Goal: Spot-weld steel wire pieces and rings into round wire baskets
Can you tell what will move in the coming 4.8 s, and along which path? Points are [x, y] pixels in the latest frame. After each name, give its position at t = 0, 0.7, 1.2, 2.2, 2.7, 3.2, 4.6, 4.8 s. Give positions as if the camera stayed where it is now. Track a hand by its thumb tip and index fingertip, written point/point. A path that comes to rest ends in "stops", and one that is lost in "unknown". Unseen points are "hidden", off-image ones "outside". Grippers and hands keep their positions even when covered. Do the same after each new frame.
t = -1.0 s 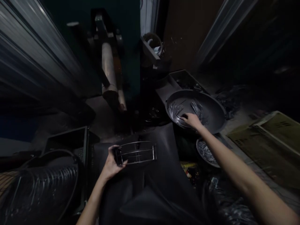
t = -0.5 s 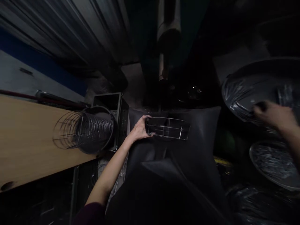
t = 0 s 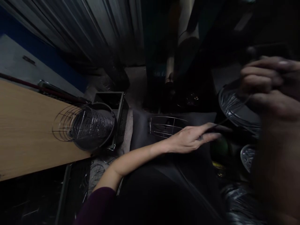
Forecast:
round wire basket: [168, 127] [173, 125] [175, 96] [173, 93] [165, 92] [163, 96] [172, 95] [169, 95]
curved steel wire: [224, 120] [178, 102] [177, 80] [178, 79] [173, 83] [178, 81] [170, 90] [167, 83]
left hand: [218, 135]/[225, 128] [171, 136]/[166, 108] [165, 102]/[162, 81] [165, 93]/[161, 70] [165, 87]/[165, 76] [145, 118]/[145, 105] [162, 91]/[156, 71] [159, 93]/[152, 76]
right hand: [276, 46]/[253, 79] [172, 94]/[176, 94] [172, 62]/[180, 65] [171, 60]/[179, 67] [175, 58]/[174, 62] [257, 118]/[253, 115] [183, 65]/[184, 71] [180, 63]/[185, 68]

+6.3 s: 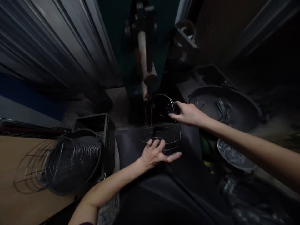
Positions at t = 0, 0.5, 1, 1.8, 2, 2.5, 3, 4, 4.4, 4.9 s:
round wire basket: [162, 134] [164, 154] [161, 152] [158, 154] [161, 150] [158, 137] [153, 114] [155, 111] [152, 112] [149, 112]
left hand: [169, 155]/[179, 155] [146, 132]/[147, 125] [158, 126]/[163, 126] [160, 122]/[163, 121] [151, 150]/[154, 137] [151, 140]/[145, 124] [148, 116]/[136, 103] [146, 110]/[135, 96] [143, 112]/[135, 102] unknown
right hand: [170, 115]/[173, 111] [161, 115]/[156, 114] [151, 109]/[148, 108] [156, 150]/[156, 149] [157, 140]/[159, 140] [153, 119]/[156, 118] [147, 93]/[152, 93] [148, 90]/[154, 91] [148, 85]/[155, 89] [146, 87]/[151, 87]

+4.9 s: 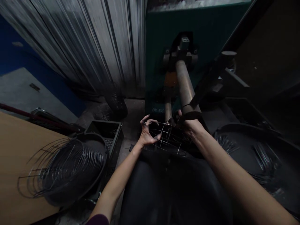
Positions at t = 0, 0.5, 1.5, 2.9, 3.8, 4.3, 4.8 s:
round wire basket: [170, 137] [176, 143] [204, 224] outside outside outside [190, 223]
right hand: [175, 112]/[180, 113] [182, 105]/[191, 109] [259, 191]/[222, 167] [190, 156]/[179, 144] [190, 136]/[183, 128] [188, 133]/[184, 129] [186, 132]/[187, 134]

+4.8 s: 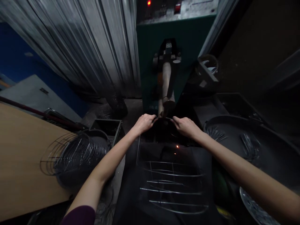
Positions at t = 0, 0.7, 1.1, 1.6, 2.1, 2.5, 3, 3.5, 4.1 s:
round wire basket: [173, 186] [177, 185] [164, 173] [153, 153] [152, 138] [149, 133] [146, 131] [143, 130] [143, 131]
short steel wire piece: hidden hidden hidden hidden hidden [175, 130] [168, 122] [166, 121] [165, 120]
left hand: [158, 119]/[156, 121] [141, 133]/[142, 135] [138, 154]/[146, 153] [136, 140]/[139, 147] [140, 128]/[145, 131] [137, 127]/[143, 131] [135, 125]/[140, 130] [134, 123]/[139, 128] [133, 123]/[137, 127]
right hand: [172, 121]/[175, 123] [191, 130]/[191, 135] [214, 143]/[204, 143] [262, 194]/[262, 192] [257, 192]/[269, 200] [174, 129]/[175, 131] [167, 123]/[170, 124] [166, 123]/[169, 124] [166, 122]/[168, 122]

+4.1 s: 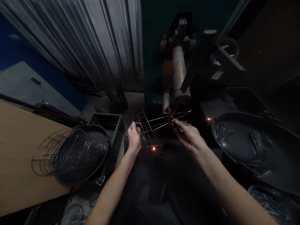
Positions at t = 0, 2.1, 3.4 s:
round wire basket: [146, 131] [155, 137] [146, 129]
left hand: [135, 120]/[139, 126] [144, 129]/[145, 134] [135, 123]/[138, 130]

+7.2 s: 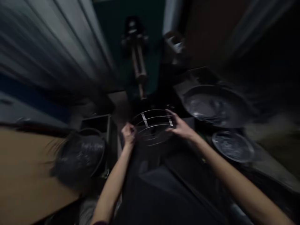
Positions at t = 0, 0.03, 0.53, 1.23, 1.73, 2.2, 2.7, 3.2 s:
round wire basket: [152, 127] [154, 128] [149, 135] [150, 134] [150, 134] [153, 133] [152, 122] [149, 113]
curved steel wire: hidden hidden hidden hidden [185, 110] [151, 114] [145, 101] [142, 98]
left hand: [137, 123]/[142, 125] [134, 124]/[140, 126] [141, 137]/[138, 126] [134, 131]/[131, 122] [176, 128]/[183, 129] [147, 139]/[141, 121] [142, 123]/[133, 108] [139, 114]/[128, 99]
right hand: [161, 130]/[163, 110] [161, 129]/[162, 111] [161, 135]/[158, 119] [200, 105]/[202, 105] [185, 79]/[194, 77] [147, 111]/[149, 112] [140, 94]/[143, 94] [136, 87]/[142, 89]

